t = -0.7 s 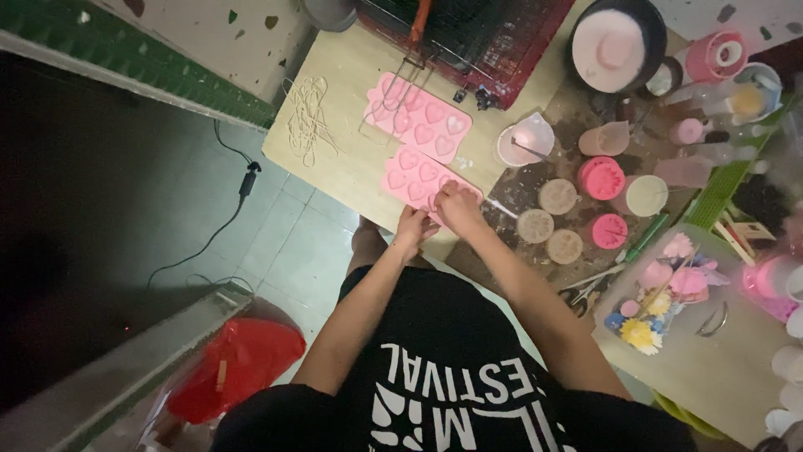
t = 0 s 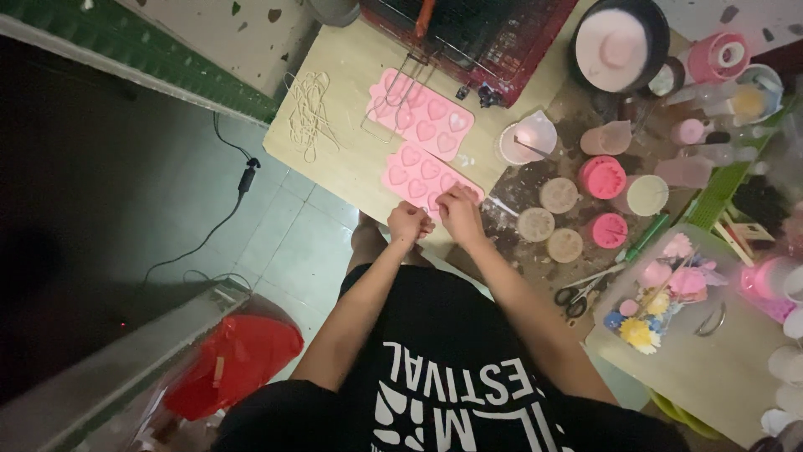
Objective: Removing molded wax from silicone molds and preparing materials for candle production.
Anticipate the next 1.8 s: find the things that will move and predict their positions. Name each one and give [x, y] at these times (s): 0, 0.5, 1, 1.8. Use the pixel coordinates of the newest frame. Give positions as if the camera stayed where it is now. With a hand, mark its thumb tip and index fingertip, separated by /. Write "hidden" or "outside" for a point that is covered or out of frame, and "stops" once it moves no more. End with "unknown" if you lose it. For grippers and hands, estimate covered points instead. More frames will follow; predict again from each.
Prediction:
short candle wick piece: hidden [431, 213] [464, 197] [437, 180]
left hand: [424, 208]/[421, 213] [425, 204]/[424, 208] [424, 206]/[423, 209] [417, 226]/[417, 223]
right hand: [442, 207]/[438, 202] [437, 213]/[437, 204] [462, 203]/[461, 194] [438, 196]/[435, 181]

